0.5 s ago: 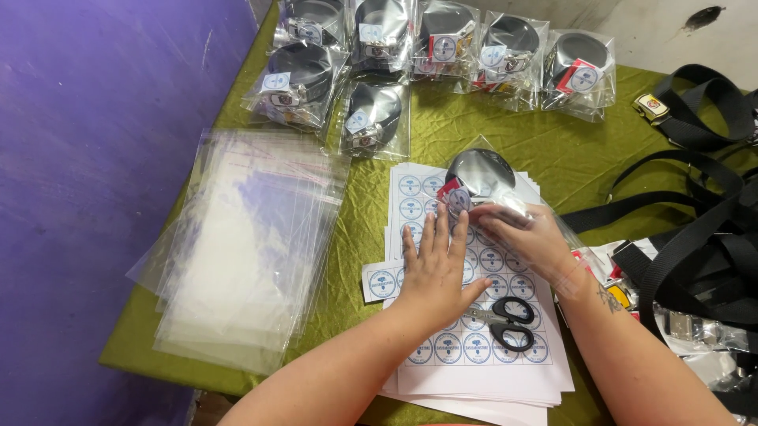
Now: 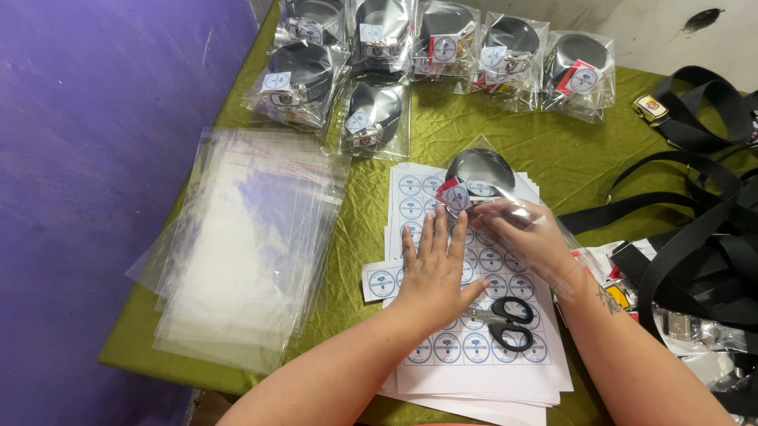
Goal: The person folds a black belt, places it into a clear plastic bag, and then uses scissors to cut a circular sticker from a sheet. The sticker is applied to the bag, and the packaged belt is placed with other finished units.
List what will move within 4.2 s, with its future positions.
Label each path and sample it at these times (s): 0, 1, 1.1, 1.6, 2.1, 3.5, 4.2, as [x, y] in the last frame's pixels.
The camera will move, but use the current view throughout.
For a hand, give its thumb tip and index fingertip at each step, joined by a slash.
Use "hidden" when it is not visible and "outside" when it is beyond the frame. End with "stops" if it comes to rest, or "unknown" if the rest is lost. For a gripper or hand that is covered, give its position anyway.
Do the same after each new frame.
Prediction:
coiled black belt in clear plastic bag: [481, 185] [484, 187] [484, 187] [487, 188] [504, 190] [461, 238] [460, 238]
left hand: [486, 281]/[461, 213] [487, 280]/[469, 218] [487, 279]/[469, 218] [490, 281]/[475, 224] [512, 234]/[499, 201] [415, 212]/[414, 214] [427, 194]/[422, 195]
right hand: [479, 220]/[469, 207] [569, 275]/[541, 256] [594, 300]/[566, 290] [518, 314]/[497, 272] [549, 255]/[553, 222] [518, 216]/[513, 197] [513, 209]/[520, 201]

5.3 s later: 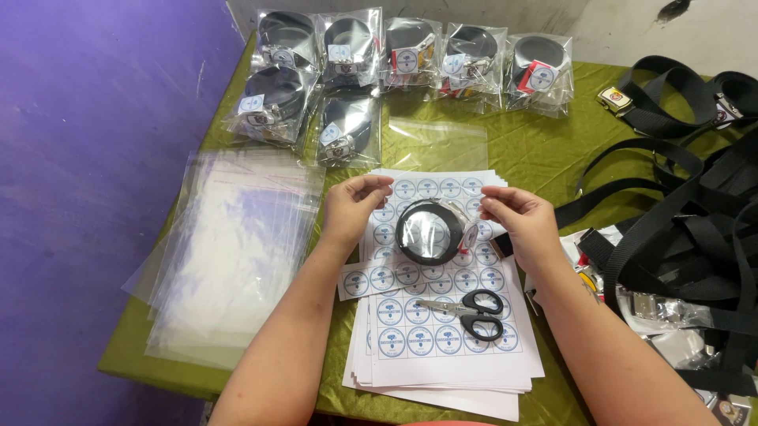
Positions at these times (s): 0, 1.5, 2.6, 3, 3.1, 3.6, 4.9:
coiled black belt in clear plastic bag: [430, 231] [435, 216] [427, 190] [438, 209] [439, 207] [447, 199] [344, 117]
left hand: [387, 191]/[390, 181] [389, 183]/[394, 177] [396, 178]/[408, 175] [414, 191]/[412, 188] [412, 187]/[413, 190] [420, 202]/[411, 190] [418, 225]/[418, 210]
right hand: [483, 203]/[484, 190] [503, 199]/[501, 187] [503, 191]/[490, 194] [461, 218]/[454, 210] [467, 218]/[461, 210] [470, 214]/[469, 213] [345, 112]/[377, 103]

